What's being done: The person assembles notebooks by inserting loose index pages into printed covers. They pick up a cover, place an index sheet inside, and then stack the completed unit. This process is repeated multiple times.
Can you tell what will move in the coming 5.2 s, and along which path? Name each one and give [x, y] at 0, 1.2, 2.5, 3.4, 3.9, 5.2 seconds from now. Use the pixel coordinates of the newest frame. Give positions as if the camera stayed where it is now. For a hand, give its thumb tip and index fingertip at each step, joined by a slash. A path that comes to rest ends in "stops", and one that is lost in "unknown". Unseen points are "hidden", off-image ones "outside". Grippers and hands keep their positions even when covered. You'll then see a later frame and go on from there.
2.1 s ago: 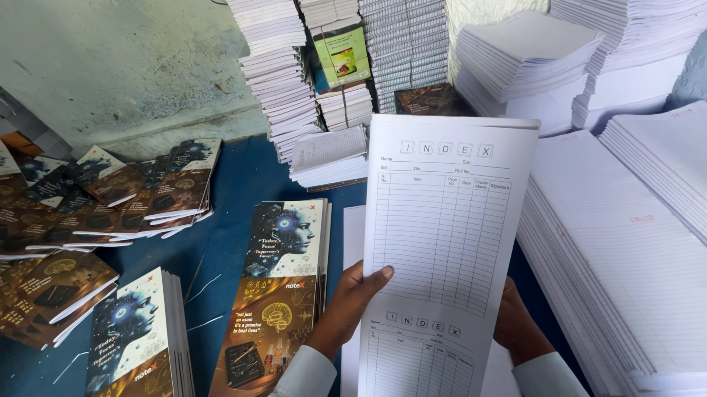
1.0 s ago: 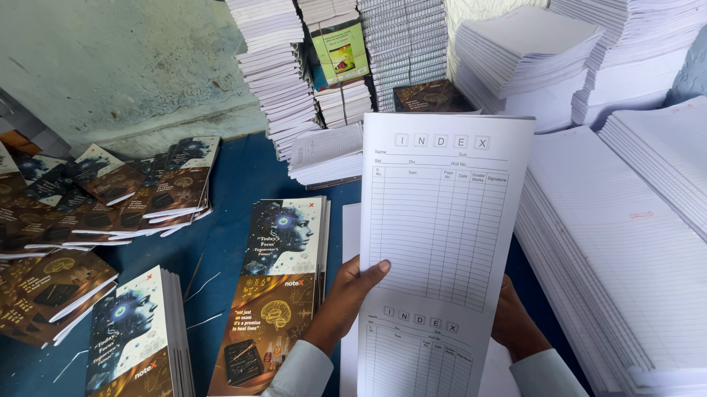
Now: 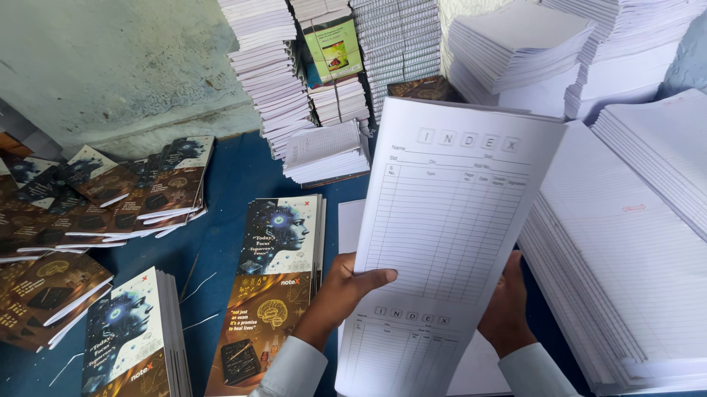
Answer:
white index page bundle: [436, 270] [401, 262] [419, 274] [424, 271] [432, 265] hidden
printed noteX notebook cover: [271, 285] [271, 285] [267, 285] [280, 265] [355, 258] [422, 255]
left hand: [393, 276]/[396, 266] [371, 260]/[376, 253] [315, 332]/[278, 302] [295, 281]/[296, 290] [322, 288]/[322, 278] [384, 294]/[376, 276]
right hand: [501, 259]/[467, 255] [434, 276]/[432, 266] [442, 274]/[442, 271] [445, 271]/[447, 265] [453, 269]/[453, 264] [447, 277]/[448, 257]

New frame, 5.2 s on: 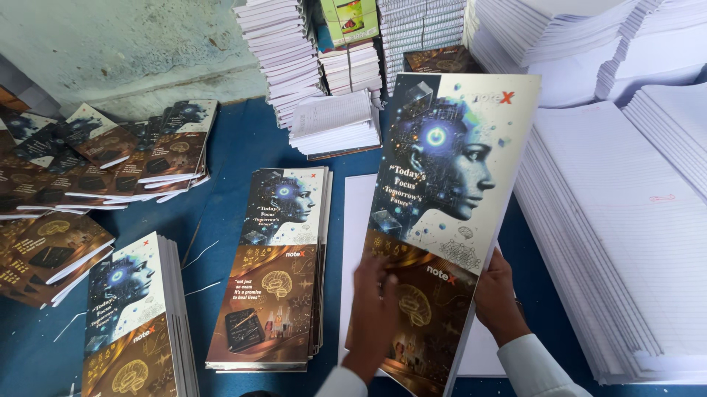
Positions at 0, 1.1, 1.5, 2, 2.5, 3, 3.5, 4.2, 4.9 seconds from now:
left hand: [393, 275]/[384, 257] [369, 241]/[376, 245] [364, 238]/[377, 244] [360, 235]/[373, 248] [359, 235]/[373, 248] [359, 234]/[372, 246] [358, 234]/[373, 246] [376, 247]/[390, 245] [388, 261]/[391, 253]
right hand: [457, 261]/[460, 240] [456, 262]/[455, 246] [459, 263]/[457, 247] [458, 266]/[457, 254] [457, 267]/[457, 257] [458, 267]/[456, 257] [458, 267]/[455, 257] [470, 260]/[465, 256] [496, 239]/[474, 234]

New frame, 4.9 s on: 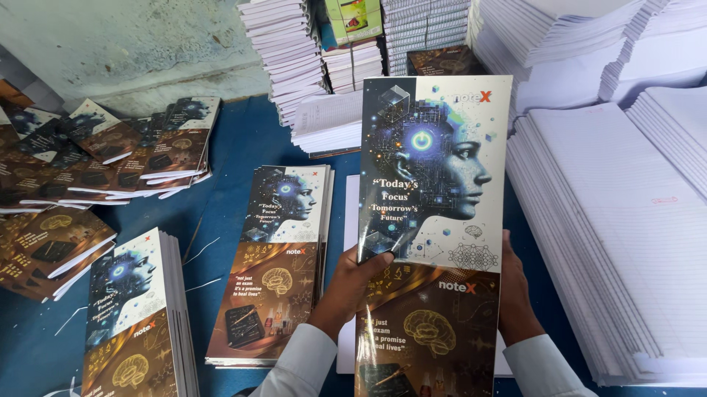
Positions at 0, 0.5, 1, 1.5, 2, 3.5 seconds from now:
printed noteX notebook cover: [431, 245] [416, 232] [420, 234] [405, 250] [333, 250] [99, 338]
left hand: [390, 258]/[393, 251] [375, 247]/[378, 240] [384, 283]/[378, 263] [370, 295]/[365, 272] [304, 294]/[303, 272] [65, 373]/[75, 354]
right hand: [498, 238]/[476, 233] [455, 261]/[450, 245] [456, 255]/[455, 237] [437, 266]/[436, 251] [359, 273]/[367, 244] [393, 281]/[395, 262]

